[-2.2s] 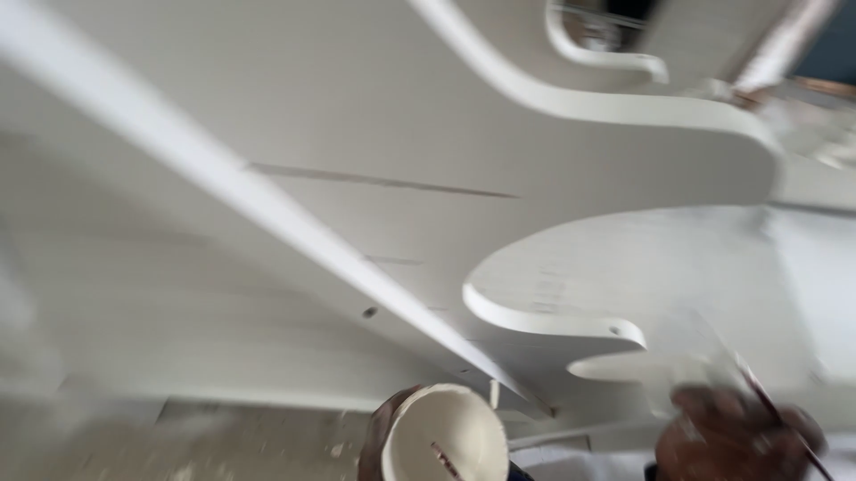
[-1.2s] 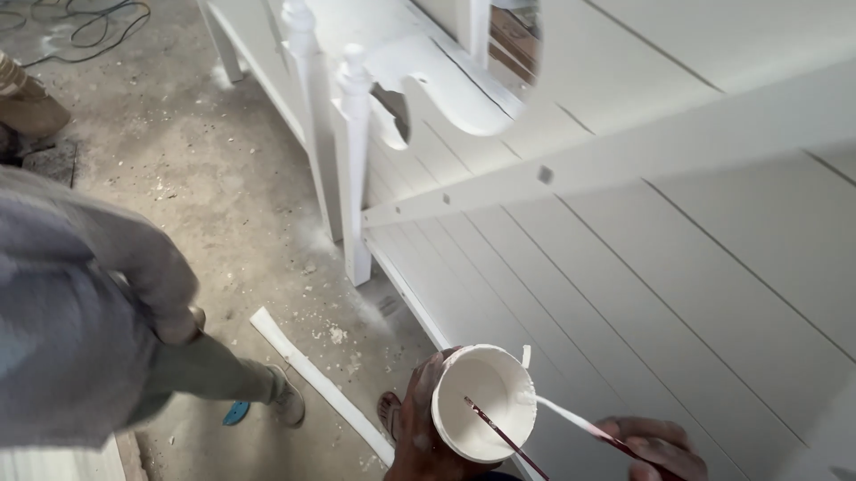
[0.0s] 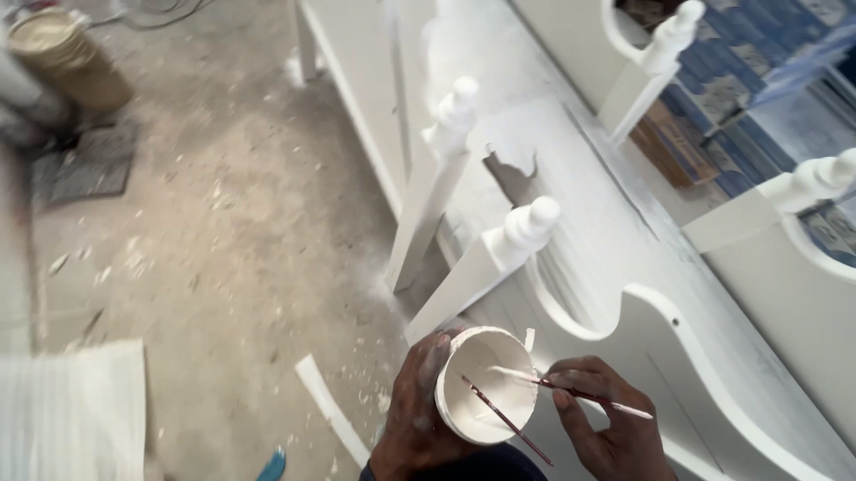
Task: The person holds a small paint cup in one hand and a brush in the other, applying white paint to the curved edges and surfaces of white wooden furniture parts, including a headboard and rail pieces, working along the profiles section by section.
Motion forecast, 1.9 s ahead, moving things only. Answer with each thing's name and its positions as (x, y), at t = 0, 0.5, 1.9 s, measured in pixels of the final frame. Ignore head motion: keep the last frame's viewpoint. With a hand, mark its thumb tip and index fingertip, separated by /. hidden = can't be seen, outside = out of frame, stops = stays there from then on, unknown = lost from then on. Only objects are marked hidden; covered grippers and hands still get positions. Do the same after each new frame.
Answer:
small white paint cup: (487, 386) (483, 365) (523, 376)
red paintbrush with white-coated ends: (572, 391) (594, 425) (583, 460)
thin dark red paintbrush: (507, 420) (485, 393) (521, 409)
left hand: (506, 424)/(443, 342) (489, 389)/(460, 292) (519, 407)/(521, 301)
right hand: (557, 401)/(555, 386) (592, 423)/(595, 414) (591, 475)/(592, 458)

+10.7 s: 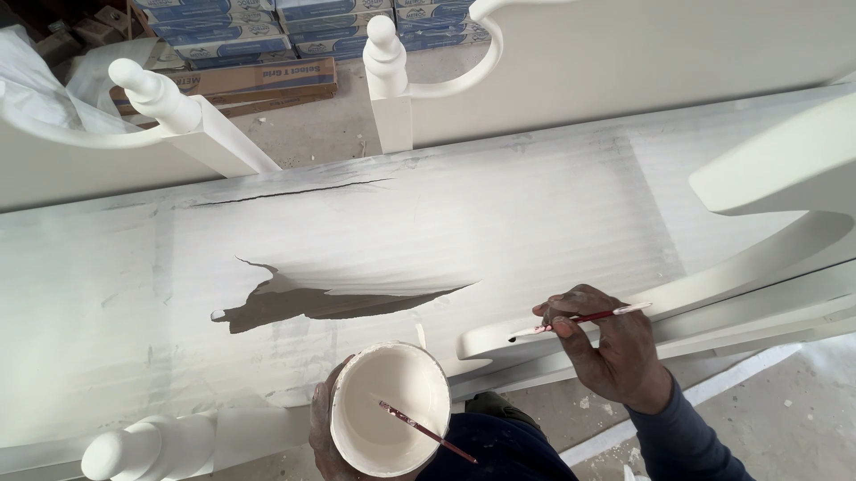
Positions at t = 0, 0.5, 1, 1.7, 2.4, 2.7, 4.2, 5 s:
small white paint cup: hidden hidden (415, 417) (426, 419) (430, 417) (434, 417) (436, 424) (413, 419)
red paintbrush with white-coated ends: (582, 319) (590, 326) (569, 381) (497, 393) (575, 387) (538, 363) (602, 338) (610, 319)
thin dark red paintbrush: hidden hidden (449, 442) (457, 445) (460, 444) (462, 446) (464, 453) (441, 444)
right hand: (555, 326)/(553, 295) (570, 333)/(565, 290) (556, 382)/(546, 341) (481, 406)/(465, 370) (541, 387)/(536, 354) (527, 372)/(524, 347) (626, 330)/(605, 319) (602, 323)/(591, 297)

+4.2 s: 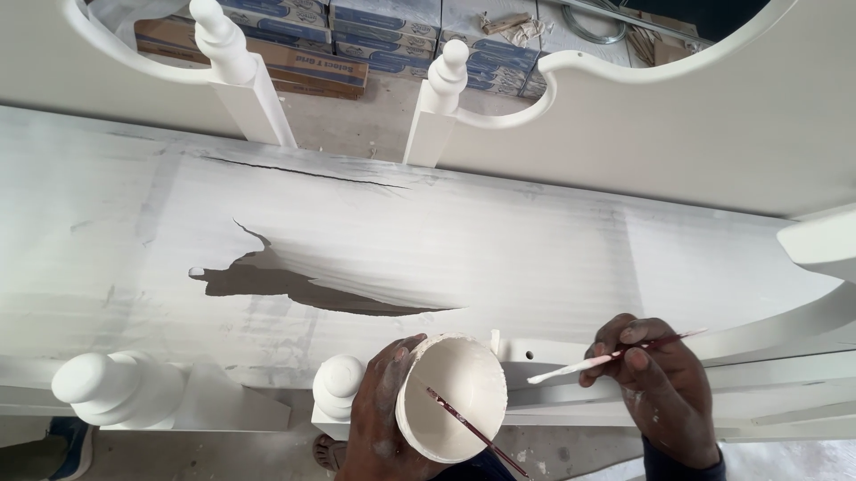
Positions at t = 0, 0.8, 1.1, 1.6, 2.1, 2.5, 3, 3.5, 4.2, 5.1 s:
small white paint cup: (452, 398) (433, 388) (432, 387) (435, 388) (435, 386) (435, 385) (437, 386) (434, 387) (434, 384) (406, 381)
red paintbrush with white-coated ends: (615, 355) (628, 337) (626, 339) (614, 337) (609, 339) (589, 347) (593, 362) (591, 363) (583, 347) (547, 311)
thin dark red paintbrush: (475, 430) (456, 416) (455, 415) (457, 416) (458, 416) (459, 414) (460, 415) (458, 415) (457, 411) (436, 409)
left hand: (477, 429)/(399, 348) (462, 413)/(381, 338) (462, 419)/(379, 338) (465, 418)/(382, 340) (465, 419)/(381, 340) (466, 419)/(381, 339) (466, 418)/(383, 337) (467, 424)/(383, 338) (462, 414)/(382, 336) (374, 395)/(350, 343)
right hand: (639, 351)/(621, 338) (618, 341)/(615, 314) (613, 339)/(610, 316) (593, 341)/(593, 317) (586, 346)/(582, 320) (566, 354)/(559, 327) (564, 364)/(558, 333) (566, 365)/(561, 337) (556, 354)/(556, 326) (533, 324)/(529, 305)

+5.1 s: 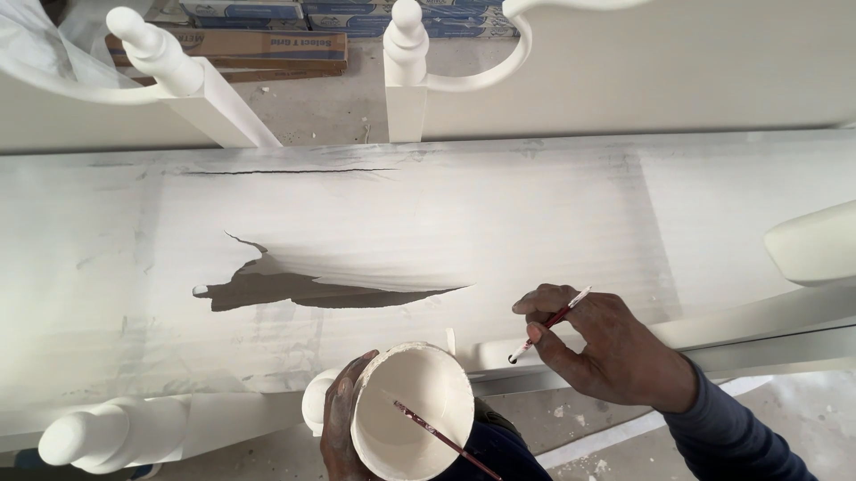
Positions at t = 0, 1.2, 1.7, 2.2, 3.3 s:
red paintbrush with white-coated ends: (552, 322) (553, 340) (543, 324) (547, 332) (549, 322)
left hand: (380, 430)/(348, 380) (338, 429)/(361, 402) unknown
right hand: (538, 337)/(531, 317) (527, 347)/(530, 324) (518, 335)/(521, 313) (521, 340)/(527, 319) (522, 325)/(531, 306)

